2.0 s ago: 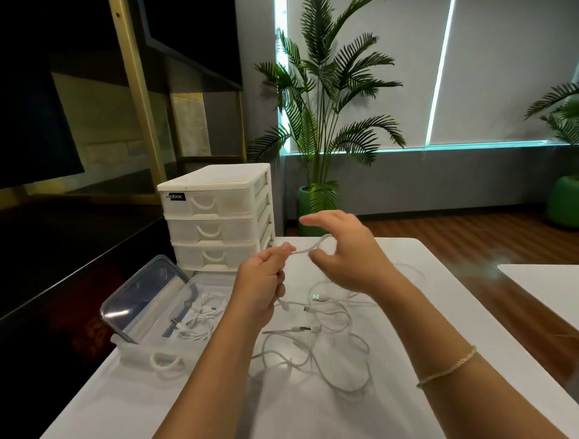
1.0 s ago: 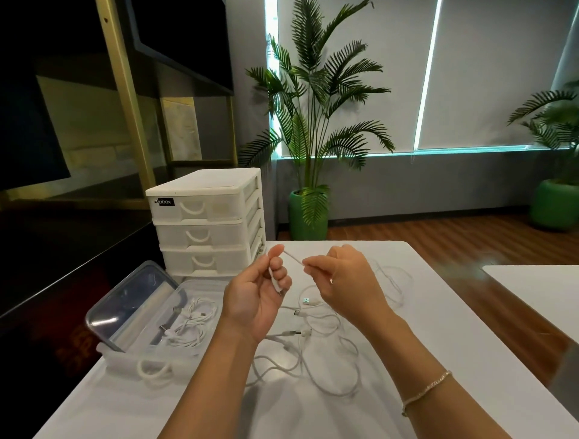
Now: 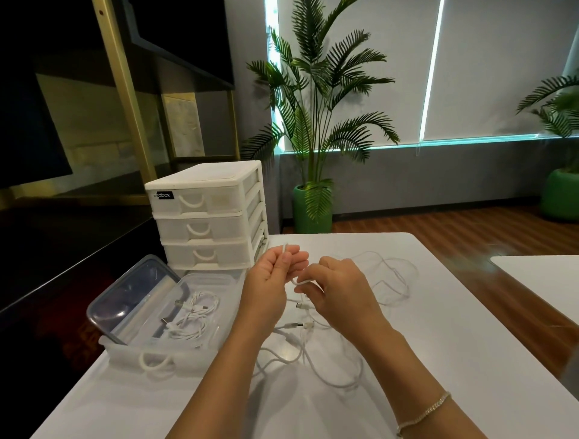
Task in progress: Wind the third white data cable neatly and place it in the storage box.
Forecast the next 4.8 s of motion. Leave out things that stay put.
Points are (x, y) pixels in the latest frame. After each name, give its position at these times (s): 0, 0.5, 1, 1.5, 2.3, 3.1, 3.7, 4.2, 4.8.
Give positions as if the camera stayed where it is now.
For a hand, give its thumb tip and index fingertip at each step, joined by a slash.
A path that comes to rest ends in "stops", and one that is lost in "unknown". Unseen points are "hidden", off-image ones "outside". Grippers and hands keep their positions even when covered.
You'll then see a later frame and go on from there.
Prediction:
white data cable: (297, 284) (310, 267) (313, 268) (319, 276) (302, 265) (278, 265) (286, 249) (290, 253) (267, 247)
left hand: (284, 249)/(299, 245) (302, 258)/(319, 269) (301, 263)/(315, 287) (298, 257)/(314, 276) (282, 253)/(300, 242) (256, 243)/(270, 230) (290, 246)/(294, 227) (288, 250)/(307, 265) (248, 234)/(264, 225)
right hand: (295, 290)/(300, 283) (313, 267)/(310, 261) (310, 276)/(313, 265) (316, 263)/(310, 241) (309, 283)/(317, 286) (276, 264)/(276, 262) (293, 243)/(288, 244) (293, 231)/(279, 221) (278, 243)/(274, 242)

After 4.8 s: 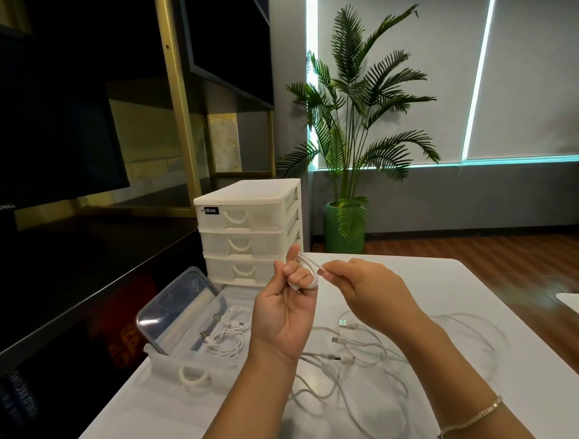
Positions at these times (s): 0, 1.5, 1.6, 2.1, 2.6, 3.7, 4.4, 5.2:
white data cable: (310, 269) (327, 274) (330, 275) (330, 274) (323, 265) (297, 260) (341, 280) (323, 279)
left hand: (293, 254)/(309, 246) (328, 269)/(348, 265) (329, 272)/(345, 291) (335, 277)/(353, 276) (306, 255)/(326, 249) (306, 259)/(311, 247) (340, 265)/(352, 295) (306, 255)/(315, 283)
right hand: (321, 265)/(315, 263) (332, 273)/(325, 273) (334, 264)/(326, 262) (339, 251)/(331, 243) (327, 255)/(308, 243) (310, 297)/(318, 296) (339, 269)/(336, 270) (360, 253)/(349, 251)

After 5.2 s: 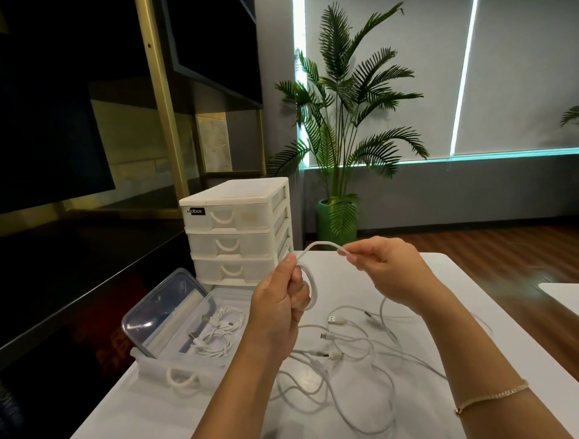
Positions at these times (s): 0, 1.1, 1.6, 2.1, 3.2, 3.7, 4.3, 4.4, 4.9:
white data cable: (308, 276) (304, 270) (286, 278) (313, 273) (326, 282) (325, 283) (302, 274) stops
left hand: (291, 253)/(300, 280) (270, 248)/(289, 265) (269, 258)/(293, 262) (312, 265)/(327, 286) (325, 272)/(324, 261) (313, 271)/(314, 252) (290, 261)/(295, 258) (287, 262)/(295, 259) (294, 262)/(301, 247)
right hand: (345, 250)/(334, 248) (305, 260)/(292, 260) (296, 289)/(288, 286) (320, 269)/(313, 272) (328, 245)/(325, 255) (324, 259)/(315, 272) (297, 275)/(292, 267) (297, 278)/(293, 268) (304, 268)/(309, 287)

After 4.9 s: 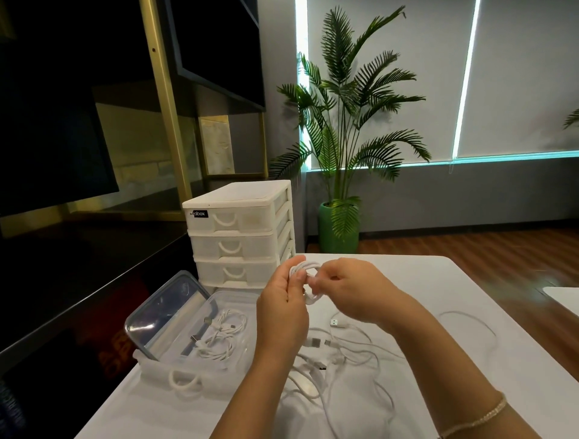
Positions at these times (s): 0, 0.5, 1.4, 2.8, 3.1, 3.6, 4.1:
white data cable: (307, 279) (305, 284) (318, 300) (299, 282) (314, 287) (317, 286) (314, 280)
left hand: (296, 265)/(303, 250) (295, 272)/(300, 253) (307, 287)/(318, 277) (294, 267)/(292, 269) (308, 271)/(305, 278) (311, 270)/(317, 275) (306, 266)/(321, 267)
right hand: (306, 271)/(311, 291) (306, 253)/(309, 289) (311, 267)/(312, 269) (295, 298)/(299, 261) (308, 285)/(312, 258) (315, 273)/(323, 272) (312, 266)/(311, 267)

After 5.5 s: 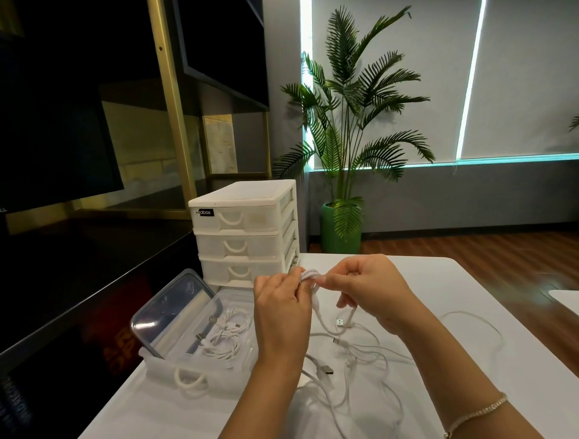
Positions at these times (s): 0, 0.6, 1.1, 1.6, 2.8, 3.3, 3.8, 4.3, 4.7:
white data cable: (312, 282) (329, 299) (344, 303) (311, 284) (324, 278) (332, 288) stops
left hand: (309, 274)/(297, 257) (329, 281)/(328, 288) (342, 286)/(350, 271) (307, 269)/(308, 268) (322, 270)/(321, 258) (333, 271)/(330, 248) (325, 276)/(325, 248) (331, 275)/(325, 267) (328, 273)/(312, 256)
right hand: (311, 276)/(320, 286) (326, 263)/(330, 265) (334, 262)/(327, 242) (306, 280)/(302, 264) (322, 271)/(316, 275) (329, 274)/(338, 294) (332, 277)/(342, 293) (328, 258)/(337, 283) (326, 258)/(337, 282)

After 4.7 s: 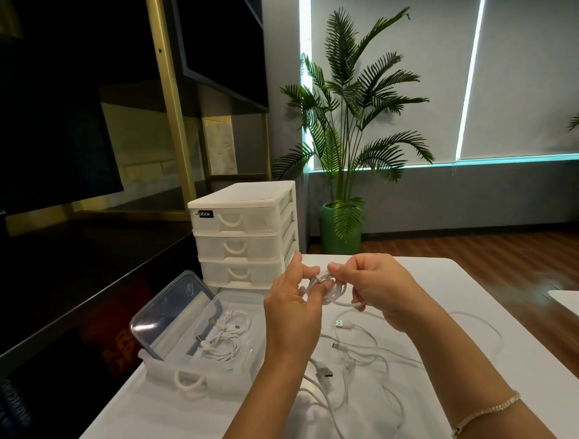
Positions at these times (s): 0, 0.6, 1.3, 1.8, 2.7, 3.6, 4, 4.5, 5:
white data cable: (327, 287) (325, 287) (327, 302) (335, 302) (322, 295) (324, 292) (327, 286) (327, 289) (324, 301)
left hand: (327, 274)/(312, 257) (320, 275)/(322, 267) (326, 286)/(322, 282) (339, 290)/(344, 262) (327, 278)/(323, 275) (328, 283)/(328, 279) (326, 279)/(313, 268) (322, 278)/(320, 264) (324, 281)/(318, 283)
right hand: (325, 259)/(337, 283) (326, 269)/(332, 285) (322, 270)/(332, 274) (335, 258)/(328, 266) (314, 288)/(325, 276) (323, 290)/(323, 282) (320, 278)/(326, 289) (326, 264)/(331, 292) (333, 255)/(340, 284)

